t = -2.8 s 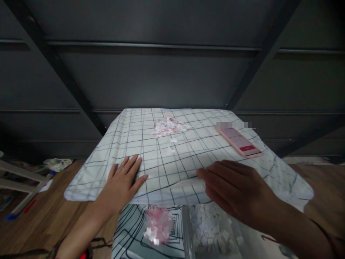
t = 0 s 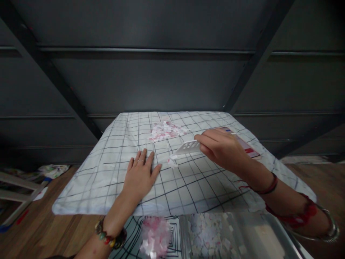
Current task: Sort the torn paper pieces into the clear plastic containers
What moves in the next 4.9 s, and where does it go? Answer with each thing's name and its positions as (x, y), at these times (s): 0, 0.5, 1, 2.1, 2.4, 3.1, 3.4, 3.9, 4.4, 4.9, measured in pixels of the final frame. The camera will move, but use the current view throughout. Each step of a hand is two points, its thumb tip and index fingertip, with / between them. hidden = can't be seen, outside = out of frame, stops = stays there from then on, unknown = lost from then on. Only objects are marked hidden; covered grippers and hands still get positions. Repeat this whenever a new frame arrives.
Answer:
white slotted plastic scraper: (188, 147) (180, 149) (182, 161) (233, 201) (203, 150) (178, 135) (182, 136) (193, 146) (208, 168) (229, 198)
small clump of white paper scraps: (172, 162) (171, 165) (175, 171) hidden hidden hidden hidden hidden hidden hidden
right hand: (203, 142)/(197, 143) (195, 143)/(190, 147) (196, 149)/(190, 155) (258, 188)/(246, 189) (221, 143)/(213, 146) (187, 129)/(182, 129) (190, 130)/(188, 133) (204, 139)/(200, 143) (217, 155)/(214, 162) (253, 183)/(243, 184)

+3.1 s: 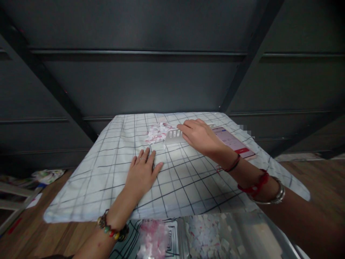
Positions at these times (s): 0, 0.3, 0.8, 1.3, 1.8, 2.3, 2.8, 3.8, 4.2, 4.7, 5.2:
white slotted plastic scraper: (175, 137) (178, 137) (189, 147) (204, 169) (225, 199) (221, 171) (182, 133) (166, 137) (166, 136) (169, 135) (167, 141)
left hand: (162, 164)/(155, 152) (161, 163)/(155, 152) (161, 164)/(154, 153) (166, 180)/(157, 162) (181, 196)/(171, 171) (165, 174)/(155, 157) (150, 167)/(143, 153) (150, 167)/(142, 154) unknown
right hand: (183, 131)/(178, 131) (186, 132)/(184, 134) (200, 140)/(196, 144) (213, 156)/(210, 163) (248, 183)/(239, 185) (236, 162)/(228, 163) (192, 131)/(187, 130) (175, 133)/(170, 132) (175, 131)/(171, 133) (177, 131)/(174, 132) (176, 136)/(173, 136)

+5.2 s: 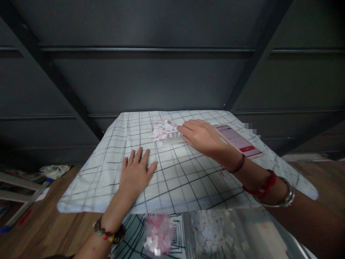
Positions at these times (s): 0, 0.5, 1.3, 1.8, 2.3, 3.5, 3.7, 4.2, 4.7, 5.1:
white slotted plastic scraper: (173, 137) (179, 137) (175, 142) (171, 148) (193, 148) (184, 172) (173, 195) (181, 151) (170, 129) (171, 119)
pink paper scrap: hidden (166, 145) (165, 151) (166, 158) (172, 167) (161, 197) hidden hidden hidden hidden
right hand: (182, 132)/(179, 133) (186, 132)/(184, 133) (187, 137)/(182, 137) (184, 143)/(179, 145) (209, 144)/(203, 147) (206, 169)/(194, 168) (198, 193)/(183, 192) (198, 144)/(190, 146) (180, 127)/(175, 124) (179, 113)/(174, 113)

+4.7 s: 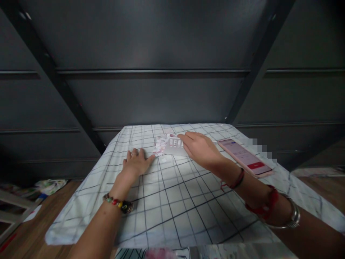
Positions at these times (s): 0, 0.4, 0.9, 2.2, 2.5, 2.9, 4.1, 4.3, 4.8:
white slotted plastic scraper: (174, 145) (174, 135) (188, 137) (189, 141) (187, 141) (188, 142) (184, 143) (186, 141) (187, 143)
left hand: (154, 154)/(142, 149) (153, 150)/(143, 145) (153, 151)/(143, 145) (156, 152)/(148, 144) stops
right hand: (184, 143)/(178, 139) (183, 129)/(177, 128) (196, 131)/(191, 133) (198, 133)/(193, 136) (196, 134)/(190, 137) (196, 134)/(190, 137) (194, 136)/(188, 139) (195, 135)/(188, 136) (197, 135)/(189, 136)

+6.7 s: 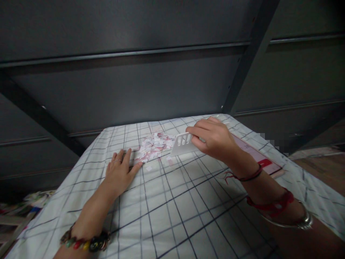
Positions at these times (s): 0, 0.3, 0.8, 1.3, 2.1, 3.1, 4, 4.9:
white slotted plastic scraper: (183, 144) (183, 140) (185, 140) (187, 145) (182, 144) (174, 149) (172, 157) (176, 155)
few pink paper scraps: (171, 162) (171, 162) (171, 162) (171, 162) (171, 162) (171, 162) (170, 168) (170, 171)
left hand: (140, 163)/(132, 150) (140, 163)/(129, 151) (140, 163)/(129, 151) (140, 163)/(130, 150) (142, 163)/(129, 151) (143, 164)/(130, 151) (146, 168)/(134, 150) (149, 173)/(134, 151)
right hand: (193, 133)/(187, 136) (192, 132)/(186, 133) (194, 131)/(189, 133) (198, 133)/(193, 137) (194, 133)/(187, 135) (186, 140)/(179, 143) (185, 145)/(180, 152) (188, 142)/(181, 146)

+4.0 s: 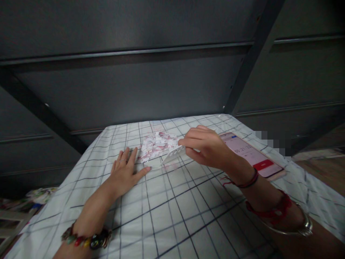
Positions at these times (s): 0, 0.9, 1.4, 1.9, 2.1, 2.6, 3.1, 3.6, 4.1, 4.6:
white slotted plastic scraper: (174, 155) (178, 154) (180, 162) (178, 170) (174, 174) (180, 195) (176, 200) (163, 227) outside hidden
few pink paper scraps: (171, 166) (172, 170) (171, 172) (170, 188) (169, 190) (171, 212) (173, 220) (160, 242) outside hidden
left hand: (148, 167)/(136, 149) (151, 171)/(136, 150) (152, 174)/(136, 150) (132, 213)/(120, 178) (130, 215)/(119, 183) (130, 215)/(119, 183) (128, 215)/(119, 183) (128, 214)/(119, 184) (128, 215)/(119, 185) (123, 223)/(117, 191)
right hand: (188, 145)/(182, 151) (190, 141)/(183, 145) (199, 153)/(186, 154) (197, 164)/(187, 167) (191, 168)/(183, 173) (206, 180)/(199, 191) (216, 211)/(182, 189) (213, 245)/(172, 217) outside/(163, 258) unknown

